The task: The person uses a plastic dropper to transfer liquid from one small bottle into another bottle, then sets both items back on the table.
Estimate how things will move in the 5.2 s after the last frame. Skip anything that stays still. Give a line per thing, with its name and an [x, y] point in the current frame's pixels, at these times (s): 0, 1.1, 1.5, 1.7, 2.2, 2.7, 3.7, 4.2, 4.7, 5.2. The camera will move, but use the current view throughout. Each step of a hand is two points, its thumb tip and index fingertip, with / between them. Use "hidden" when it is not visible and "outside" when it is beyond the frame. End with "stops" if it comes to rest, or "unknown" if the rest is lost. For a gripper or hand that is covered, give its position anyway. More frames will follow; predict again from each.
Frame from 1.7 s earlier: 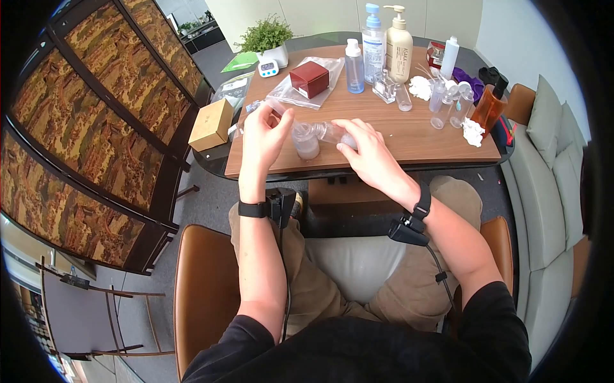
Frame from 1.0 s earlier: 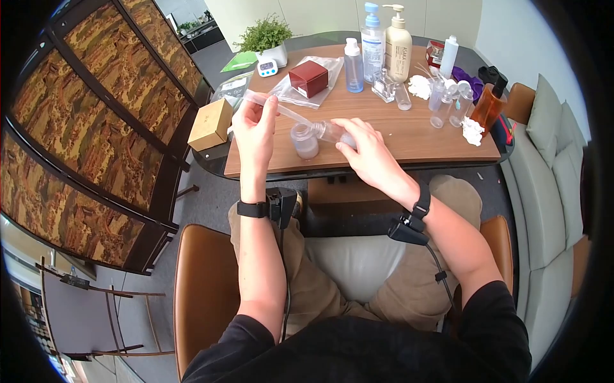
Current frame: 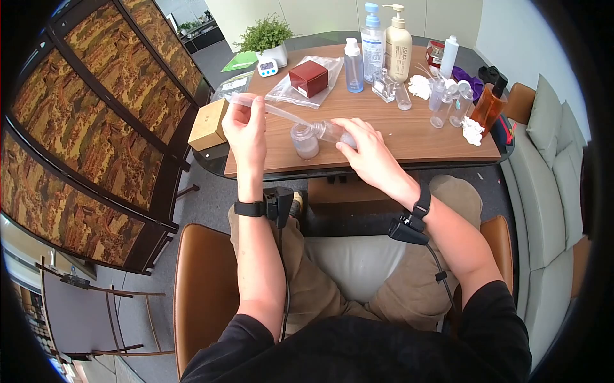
clear plastic dropper: [268, 107] [287, 113] [286, 113] [287, 113] [287, 113] [287, 113] [279, 109] [278, 109] [270, 108] [259, 110]
left hand: [260, 97]/[261, 101] [296, 112]/[287, 118] [293, 111]/[286, 118] [294, 111]/[286, 117] [294, 110]/[286, 117] [295, 111]/[287, 117] [270, 98]/[274, 103] [273, 98]/[274, 102] [262, 98]/[267, 101] [243, 100]/[248, 103]

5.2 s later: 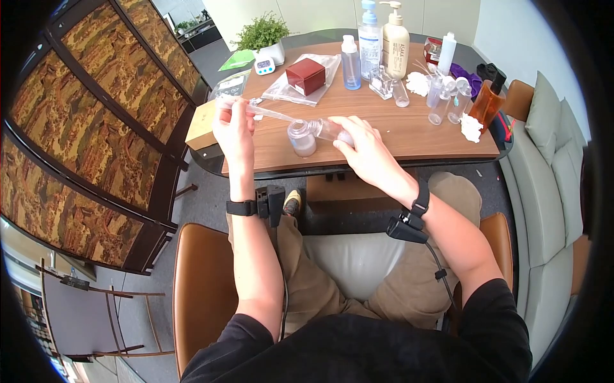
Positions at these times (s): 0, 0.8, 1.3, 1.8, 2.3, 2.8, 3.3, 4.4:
clear plastic dropper: [255, 108] [283, 111] [282, 111] [283, 112] [283, 111] [283, 111] [282, 111] [276, 107]
left hand: [239, 98]/[244, 102] [290, 109]/[287, 112] [290, 108]/[286, 111] [290, 109]/[286, 112] [290, 109]/[285, 114] [290, 109]/[284, 117] [289, 107]/[284, 115] [271, 96]/[272, 100]

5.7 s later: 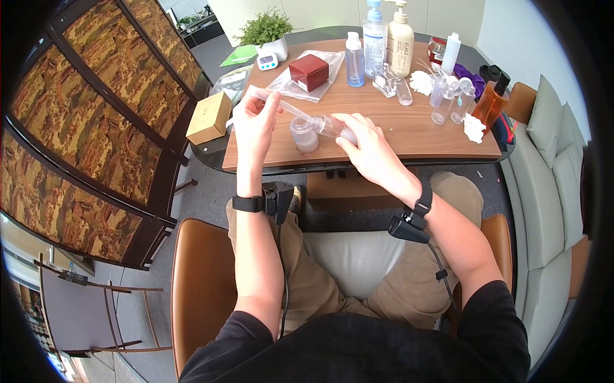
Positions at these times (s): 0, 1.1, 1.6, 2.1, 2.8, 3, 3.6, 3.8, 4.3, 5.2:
clear plastic dropper: [282, 104] [260, 104] [273, 105] [283, 106] [286, 107] [284, 106] [257, 102] [276, 103] [276, 102] [264, 103]
left hand: [277, 92]/[278, 96] [246, 93]/[248, 96] [268, 93]/[267, 99] [288, 100]/[284, 106] [293, 104]/[287, 110] [292, 102]/[287, 109] [242, 90]/[246, 94] [268, 89]/[271, 93] [268, 90]/[271, 92] [251, 89]/[254, 94]

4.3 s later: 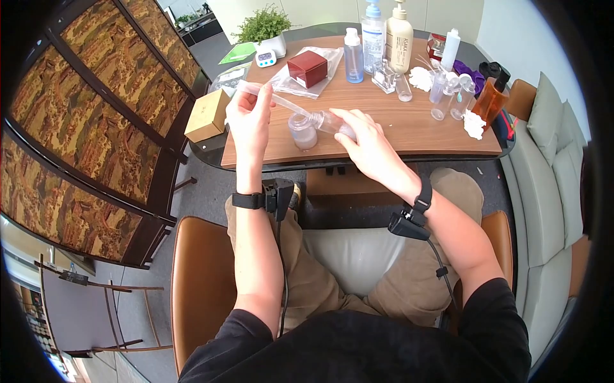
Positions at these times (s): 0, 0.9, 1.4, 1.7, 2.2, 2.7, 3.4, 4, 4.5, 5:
left hand: [267, 86]/[269, 89] [249, 85]/[252, 91] [251, 87]/[253, 91] [261, 87]/[261, 93] [286, 94]/[281, 100] [292, 100]/[286, 103] [291, 100]/[287, 106] [263, 89]/[263, 93] [263, 84]/[266, 86] [264, 84]/[266, 87]

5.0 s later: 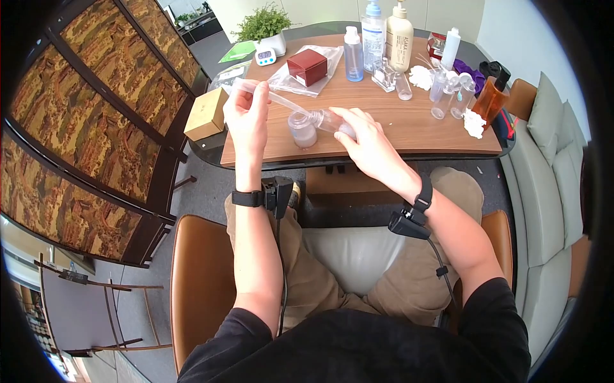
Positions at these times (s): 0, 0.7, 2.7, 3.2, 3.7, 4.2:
clear plastic dropper: [272, 97] [260, 98] [285, 102] [257, 98] [265, 97] [259, 96]
left hand: [264, 83]/[265, 85] [247, 83]/[250, 89] [292, 97]/[287, 100] [244, 87]/[248, 90] [250, 83]/[253, 87] [245, 82]/[248, 87]

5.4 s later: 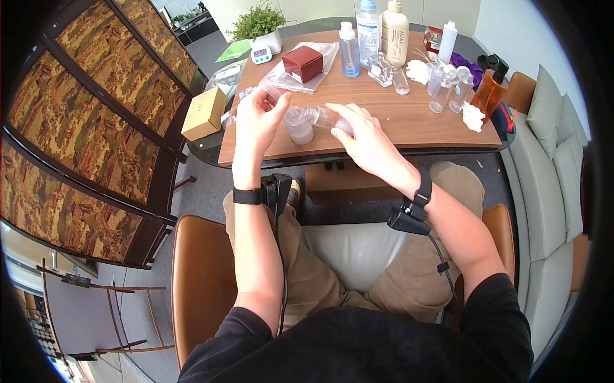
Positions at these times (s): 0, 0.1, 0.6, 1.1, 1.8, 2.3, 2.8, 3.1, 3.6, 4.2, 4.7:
clear plastic dropper: [281, 100] [281, 100] [282, 99] [281, 99] [281, 99] [250, 94] [267, 93] [267, 93] [255, 94] [280, 99] [280, 100]
left hand: [289, 95]/[283, 99] [290, 94]/[283, 99] [289, 96]/[281, 103] [289, 95]/[282, 104] [291, 95]/[282, 103] [237, 82]/[239, 86] [257, 80]/[259, 83] [258, 80]/[260, 83] [239, 81]/[243, 86] [287, 92]/[284, 97] [288, 95]/[283, 100]

